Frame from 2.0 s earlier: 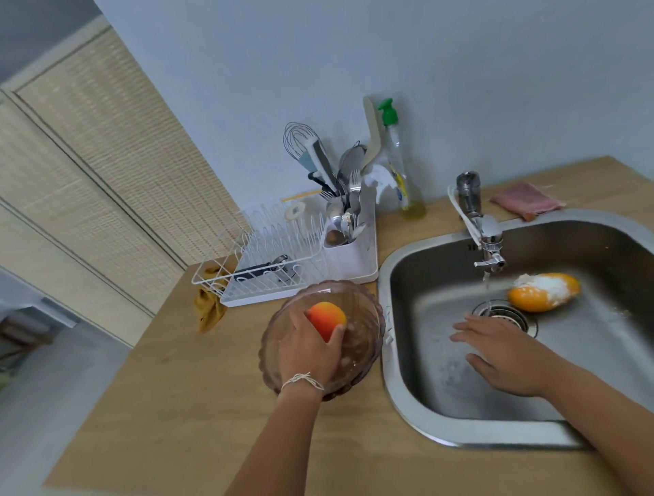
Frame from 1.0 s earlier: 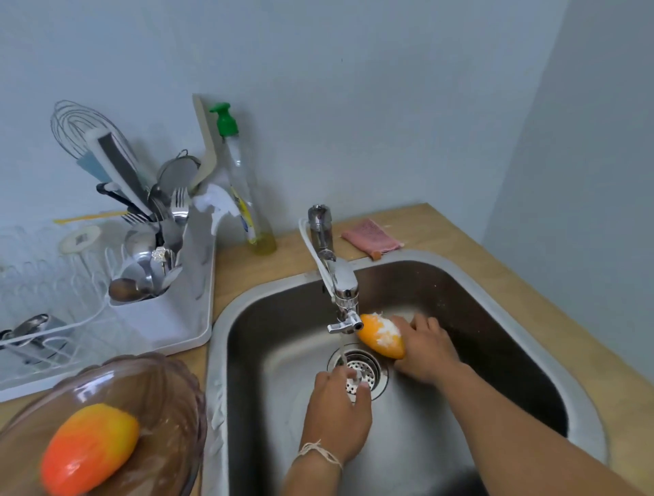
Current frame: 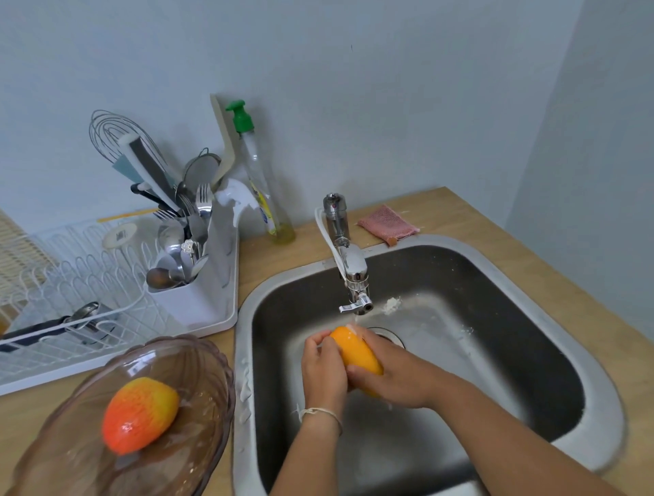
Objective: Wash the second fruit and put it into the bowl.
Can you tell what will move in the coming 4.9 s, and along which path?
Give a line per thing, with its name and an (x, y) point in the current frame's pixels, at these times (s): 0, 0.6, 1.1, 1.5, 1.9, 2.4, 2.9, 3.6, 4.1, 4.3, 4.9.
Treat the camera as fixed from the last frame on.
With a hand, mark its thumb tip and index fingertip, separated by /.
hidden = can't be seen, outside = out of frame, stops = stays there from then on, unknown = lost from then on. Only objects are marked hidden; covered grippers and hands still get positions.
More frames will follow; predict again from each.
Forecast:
long yellow-orange fruit: (357, 357) (370, 349) (365, 360) (370, 358) (365, 352) (368, 350) (359, 340) (356, 346) (360, 347) (363, 348) (358, 337)
left hand: (333, 345)/(339, 331) (384, 339)/(366, 315) (363, 335)/(357, 347) (390, 377)/(370, 340) (363, 333)/(354, 344) (372, 339)/(362, 332) (367, 326)/(352, 336) (376, 354)/(337, 322) (356, 329)/(340, 338) (376, 352)/(345, 329) (376, 347)/(342, 316)
right hand: (345, 365)/(345, 322) (381, 312)/(368, 343) (377, 324)/(375, 385) (371, 325)/(354, 320) (365, 321)/(359, 353) (372, 317)/(377, 361) (368, 313)/(366, 323) (368, 323)/(360, 339) (369, 315)/(362, 328) (383, 311)/(369, 354) (364, 313)/(362, 314)

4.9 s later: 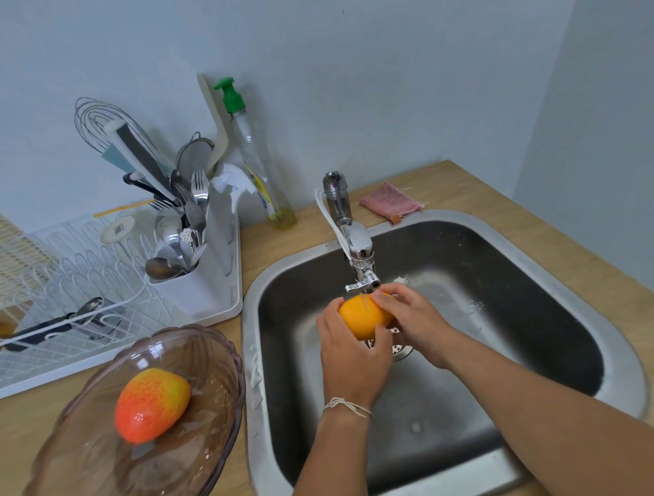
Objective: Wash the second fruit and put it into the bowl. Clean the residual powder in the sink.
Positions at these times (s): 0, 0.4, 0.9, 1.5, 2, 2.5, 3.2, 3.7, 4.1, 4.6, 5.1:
long yellow-orange fruit: (366, 316) (368, 315) (358, 323) (369, 322) (184, 349) (189, 406) (186, 435) stops
left hand: (385, 325)/(348, 296) (376, 311)/(336, 290) (364, 306)/(325, 294) (382, 351)/(345, 315) (200, 377)/(136, 335) (197, 441)/(148, 374) (281, 320)/(289, 300) (274, 321)/(300, 305) (285, 316)/(315, 303) (290, 316)/(326, 311) (292, 312)/(331, 317)
right hand: (371, 292)/(369, 293) (373, 290)/(368, 307) (368, 303)/(356, 350) (365, 310)/(360, 299) (381, 310)/(365, 319) (388, 296)/(363, 314) (380, 321)/(351, 330) (398, 270)/(396, 277) (373, 329)/(371, 306) (395, 305)/(413, 283) (389, 309)/(405, 286)

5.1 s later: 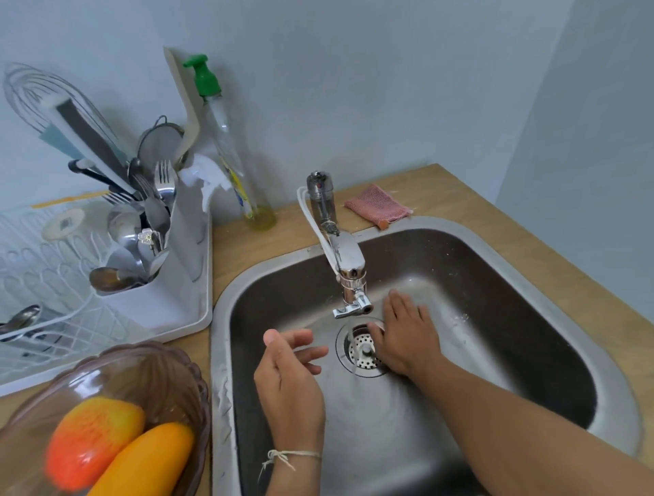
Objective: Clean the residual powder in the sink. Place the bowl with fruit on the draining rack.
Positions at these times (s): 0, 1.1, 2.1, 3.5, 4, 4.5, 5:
brown scalloped glass bowl: (101, 434) (101, 434) (101, 434) (101, 434) (101, 434) outside outside
left hand: (268, 334)/(312, 337) (331, 356)/(339, 363) (380, 435)/(312, 363) (356, 433)/(330, 367) (20, 464)/(4, 418) outside outside
right hand: (372, 321)/(388, 295) (369, 398)/(368, 357) (393, 353)/(408, 315) (386, 418)/(379, 402) (157, 414)/(197, 343) (46, 442)/(119, 364) outside

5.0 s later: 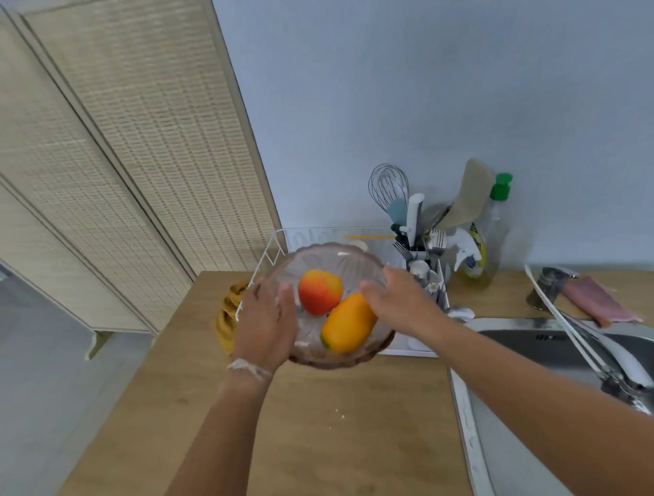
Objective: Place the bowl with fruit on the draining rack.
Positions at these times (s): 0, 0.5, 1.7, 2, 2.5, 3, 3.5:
brown scalloped glass bowl: (327, 305) (340, 284) (336, 278) stops
left hand: (283, 283)/(284, 301) (308, 273)/(304, 288) outside/(557, 451) outside/(548, 459) outside/(553, 447) outside/(560, 450) outside/(554, 446)
right hand: (362, 282)/(373, 288) (366, 267)/(383, 279) outside/(618, 471) outside/(626, 470) (633, 289)/(640, 269) (558, 324)/(574, 281) (559, 311)/(571, 293)

